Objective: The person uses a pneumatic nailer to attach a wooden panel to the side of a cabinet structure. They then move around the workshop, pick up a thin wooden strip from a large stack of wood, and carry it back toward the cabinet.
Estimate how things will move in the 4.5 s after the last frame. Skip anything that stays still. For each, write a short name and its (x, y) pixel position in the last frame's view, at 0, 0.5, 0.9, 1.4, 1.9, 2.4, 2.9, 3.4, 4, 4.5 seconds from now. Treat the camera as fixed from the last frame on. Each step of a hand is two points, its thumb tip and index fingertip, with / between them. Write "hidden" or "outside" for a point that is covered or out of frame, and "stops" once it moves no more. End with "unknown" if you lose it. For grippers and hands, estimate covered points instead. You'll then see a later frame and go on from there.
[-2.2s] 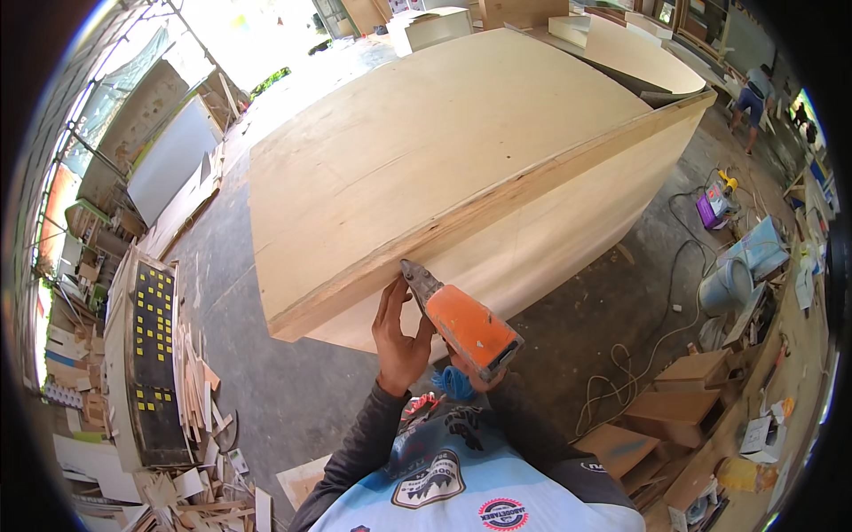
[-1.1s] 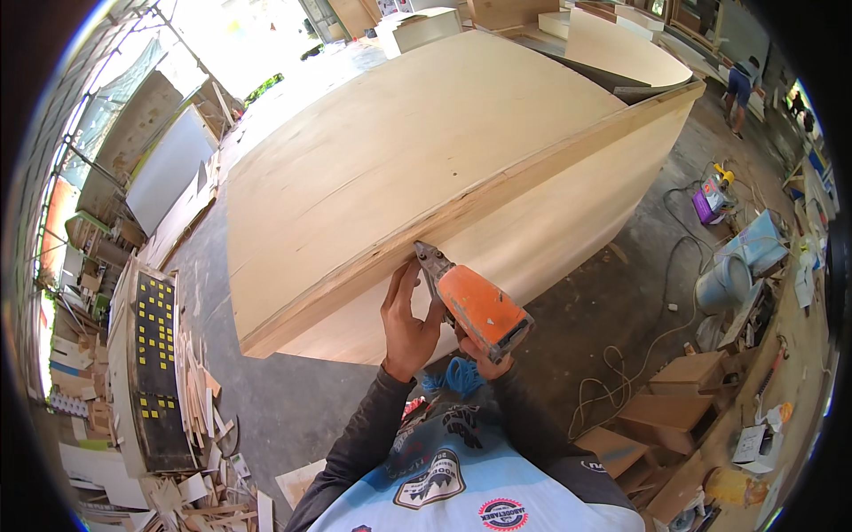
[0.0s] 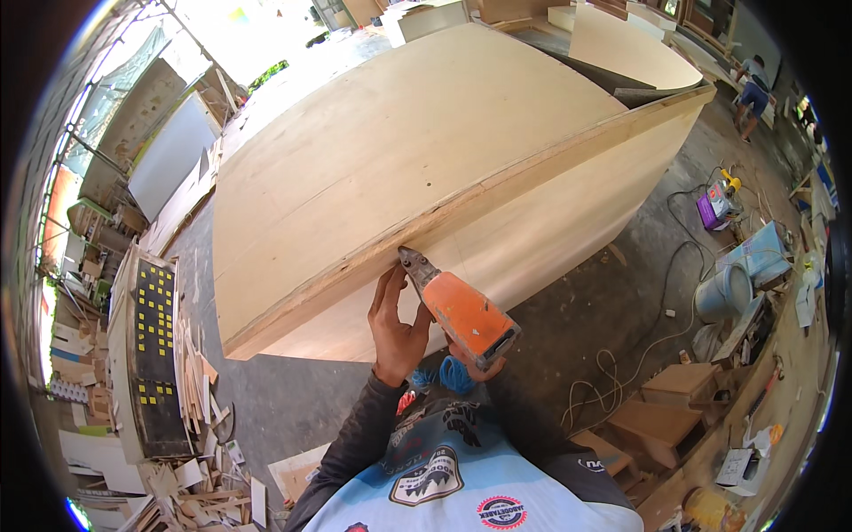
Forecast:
orange pneumatic nail gun: (465, 314) (461, 314) (520, 276) (518, 277) (525, 273) (579, 263) (579, 251) (574, 252) (578, 244) (618, 218)
left hand: (425, 301)/(405, 264) (427, 297)/(407, 263) (478, 267)/(466, 230) (482, 262)/(466, 230) (484, 260)/(474, 226) (537, 244)/(531, 205) (545, 233)/(534, 200) (545, 235)/(529, 203) (548, 224)/(536, 198) (588, 205)/(579, 176)
right hand: (467, 326)/(450, 308) (450, 342)/(447, 325) (507, 313)/(498, 300) (497, 316)/(496, 288) (515, 307)/(503, 295) (551, 301)/(546, 274) (566, 277)/(555, 255) (554, 280)/(542, 256) (571, 270)/(555, 247) (608, 249)/(594, 245)

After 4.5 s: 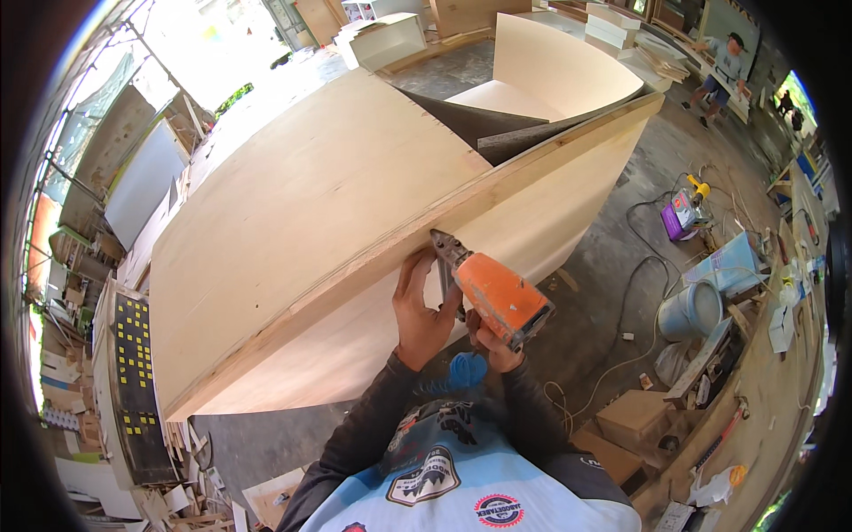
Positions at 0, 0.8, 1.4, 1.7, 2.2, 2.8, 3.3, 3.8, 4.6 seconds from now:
orange pneumatic nail gun: (497, 293) (577, 348) (566, 474) (548, 455) (384, 367) (406, 377) (409, 384) (482, 344) (495, 290)
left hand: (453, 284)/(438, 254) (496, 361)/(511, 324) (430, 391)/(438, 374) (378, 395)/(381, 374) (334, 448)/(337, 432) (291, 481)/(305, 459) (295, 439)/(308, 425) (349, 375)/(343, 361) (453, 281)/(429, 251)
right hand: (482, 328)/(475, 318) (561, 374)/(553, 344) (541, 488)/(557, 460) (512, 462)/(526, 425) (388, 397)/(360, 382) (406, 388)/(383, 384) (408, 410)/(383, 393) (453, 377)/(451, 334) (469, 336)/(466, 334)

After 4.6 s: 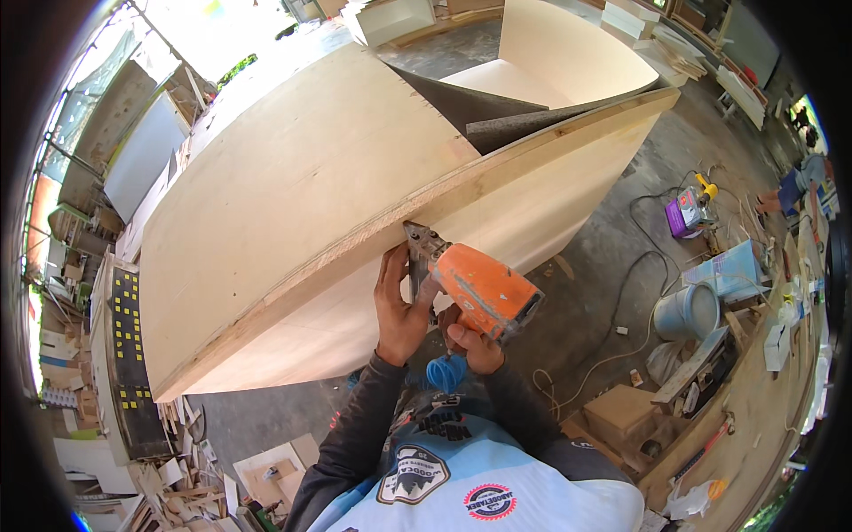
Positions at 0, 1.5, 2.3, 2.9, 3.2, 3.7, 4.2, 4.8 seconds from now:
orange pneumatic nail gun: (479, 286) (490, 280) (512, 277) (515, 268) (505, 305) (407, 346) (395, 398) (315, 365)
left hand: (435, 276)/(411, 243) (447, 268)/(427, 234) (464, 264)/(447, 234) (473, 257)/(467, 224) (455, 289)/(435, 253) (359, 344)/(339, 315) (344, 385)/(337, 362) (297, 346)/(293, 322)
right hand: (450, 332)/(448, 329) (459, 323)/(460, 294) (479, 316)/(477, 299) (488, 306)/(485, 285) (465, 341)/(466, 336) (397, 381)/(404, 373) (365, 418)/(367, 420) (295, 398)/(300, 376)

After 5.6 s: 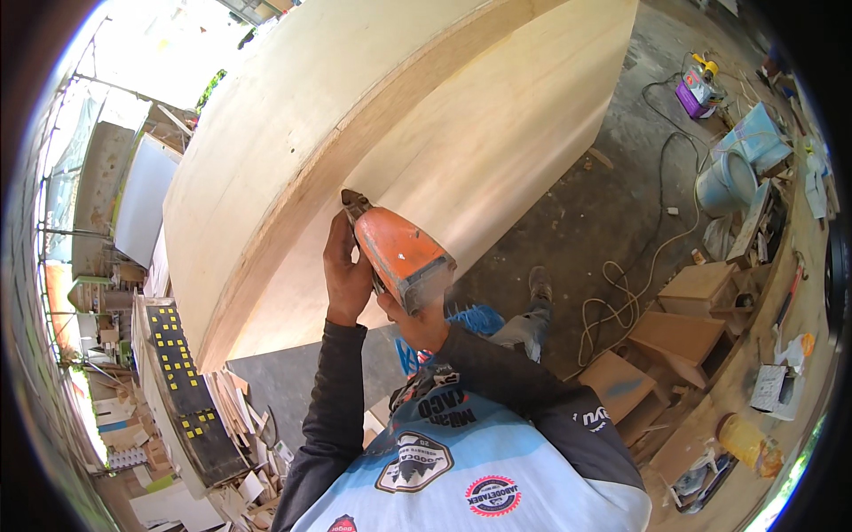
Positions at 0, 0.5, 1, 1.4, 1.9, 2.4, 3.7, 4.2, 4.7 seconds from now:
orange pneumatic nail gun: (398, 253) (394, 248) (398, 250) (393, 244) (398, 246) (390, 239) (652, 176) (597, 210) (416, 326)
left hand: (371, 238)/(364, 212) (366, 235)/(355, 204) (367, 235)/(360, 208) (366, 231)/(359, 204) (365, 231)/(358, 203) (358, 223)/(348, 197) (284, 234)/(275, 217) (264, 407)/(262, 410) (436, 386)/(429, 383)
right hand: (382, 296)/(382, 271) (374, 296)/(379, 261) (378, 295)/(383, 263) (375, 293)/(379, 260) (377, 293)/(380, 259) (371, 293)/(373, 253) (628, 229)/(617, 216) (599, 221)/(593, 227) (460, 308)/(456, 304)

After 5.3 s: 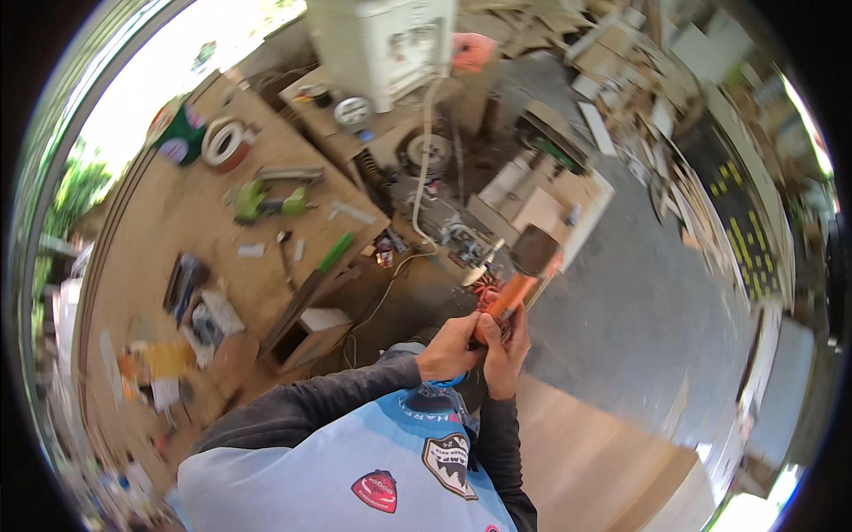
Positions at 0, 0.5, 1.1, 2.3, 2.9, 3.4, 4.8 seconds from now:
orange pneumatic nail gun: (519, 282) (272, 248) (202, 257) stops
left hand: (488, 349)/(489, 327) (320, 300)/(310, 289) (235, 275)/(232, 272) (423, 294)/(401, 285) (458, 311)/(453, 311) (526, 242)/(526, 242) (647, 372)/(646, 370)
right hand: (488, 317)/(502, 297) (428, 340)/(424, 320) (550, 343)/(551, 333) (612, 497)/(625, 490) (638, 502)/(650, 502) (665, 502)/(665, 508) (678, 510)/(670, 516)

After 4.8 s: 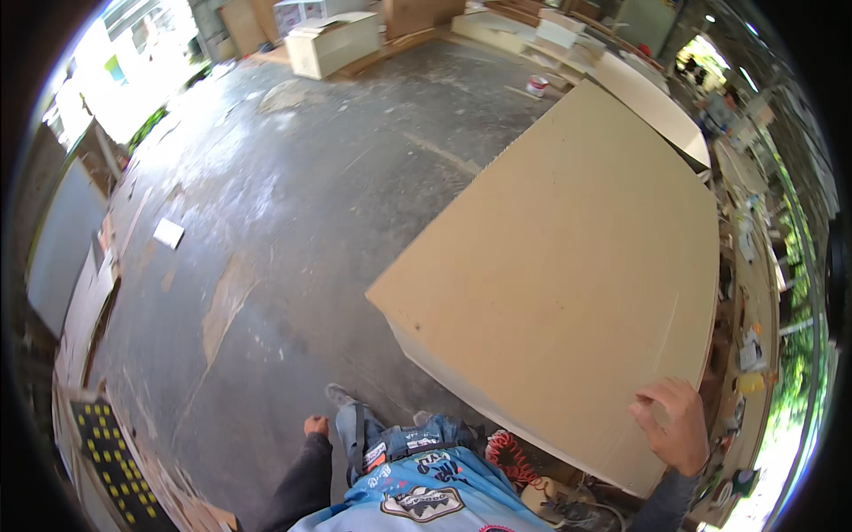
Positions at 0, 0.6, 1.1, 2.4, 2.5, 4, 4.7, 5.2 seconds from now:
thin cream laminate sheets: (652, 106) (652, 106) (652, 106) (618, 120) (617, 120) (622, 126) (619, 145) (614, 143)
left hand: (324, 417)/(324, 419) (269, 329)/(269, 330) (340, 217)/(342, 221) (610, 88)/(608, 86) (612, 90)/(610, 87) (584, 111)/(583, 115) (569, 138)/(571, 143) (570, 138)/(571, 144)
right hand: (637, 405)/(646, 397) (452, 222)/(475, 223) (421, 194)/(441, 206) (585, 131)/(588, 143) (584, 132)/(586, 143) (567, 137)/(568, 143) (707, 179)/(723, 181) (660, 173)/(661, 174)

